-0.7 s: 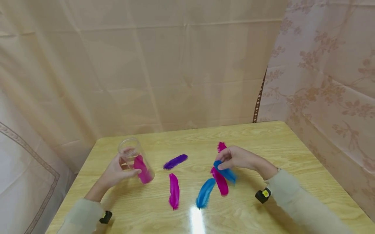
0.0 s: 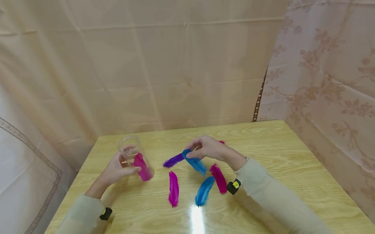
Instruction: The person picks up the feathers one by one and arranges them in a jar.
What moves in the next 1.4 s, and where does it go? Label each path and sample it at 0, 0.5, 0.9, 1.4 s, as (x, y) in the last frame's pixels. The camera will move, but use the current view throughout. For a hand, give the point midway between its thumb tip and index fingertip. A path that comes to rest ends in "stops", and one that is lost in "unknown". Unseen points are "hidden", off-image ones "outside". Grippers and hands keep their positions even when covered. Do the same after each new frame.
blue feather: (195, 162) (181, 151) (167, 145) (159, 144)
right hand: (187, 153) (174, 142) (162, 136) (156, 134)

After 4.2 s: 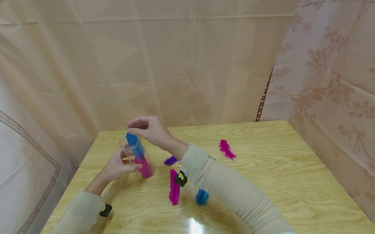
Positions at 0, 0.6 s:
blue feather: (135, 146) (142, 165)

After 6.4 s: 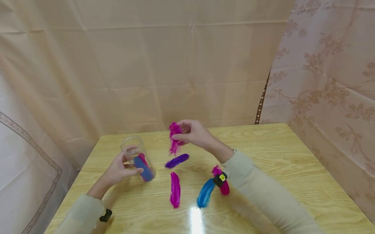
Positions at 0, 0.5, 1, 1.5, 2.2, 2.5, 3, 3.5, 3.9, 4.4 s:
ragged magenta feather: (175, 136) (164, 131) (156, 132) (137, 127) (129, 133) (128, 135) (127, 138) (126, 141) (126, 145) (142, 162)
right hand: (174, 133) (161, 130) (153, 131) (134, 126) (127, 132) (126, 135) (126, 139) stops

